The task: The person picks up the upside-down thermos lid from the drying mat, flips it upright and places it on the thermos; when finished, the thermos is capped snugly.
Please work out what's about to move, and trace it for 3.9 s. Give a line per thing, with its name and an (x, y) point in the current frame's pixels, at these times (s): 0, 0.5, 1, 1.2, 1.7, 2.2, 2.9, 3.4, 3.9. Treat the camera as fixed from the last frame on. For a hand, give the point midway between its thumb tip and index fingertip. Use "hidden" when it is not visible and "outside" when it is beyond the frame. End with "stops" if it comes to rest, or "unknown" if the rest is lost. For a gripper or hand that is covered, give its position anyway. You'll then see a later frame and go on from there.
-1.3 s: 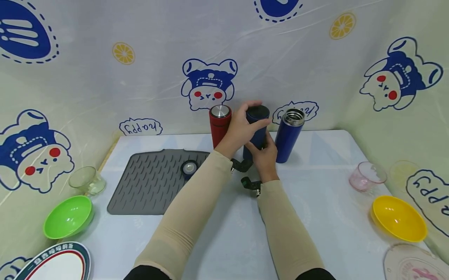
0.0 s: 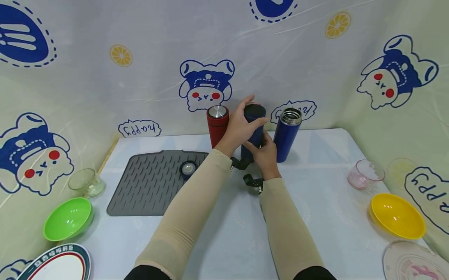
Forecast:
glossy blue thermos lid: (188, 170) (188, 170) (188, 170) (188, 170) (188, 170) (188, 169) (185, 162) (190, 156) (203, 153)
left hand: (259, 105) (254, 114) (219, 126) (188, 129) (183, 155) (190, 167) (187, 161) (193, 155) (206, 153)
right hand: (250, 132) (250, 133) (252, 133) (251, 133) (252, 134) (252, 134) (252, 134) (253, 130) (263, 118)

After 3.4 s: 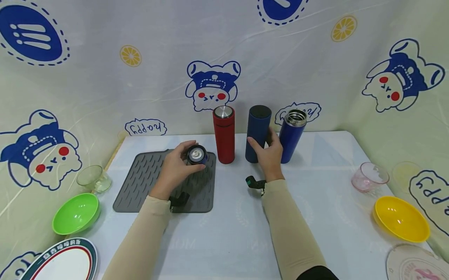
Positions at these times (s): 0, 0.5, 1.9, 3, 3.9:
glossy blue thermos lid: (196, 155) (209, 152) (228, 149) (233, 139) (294, 108)
left hand: (199, 154) (212, 152) (222, 144) (231, 134) (295, 104)
right hand: (258, 130) (269, 119) (234, 147) (286, 119) (297, 124)

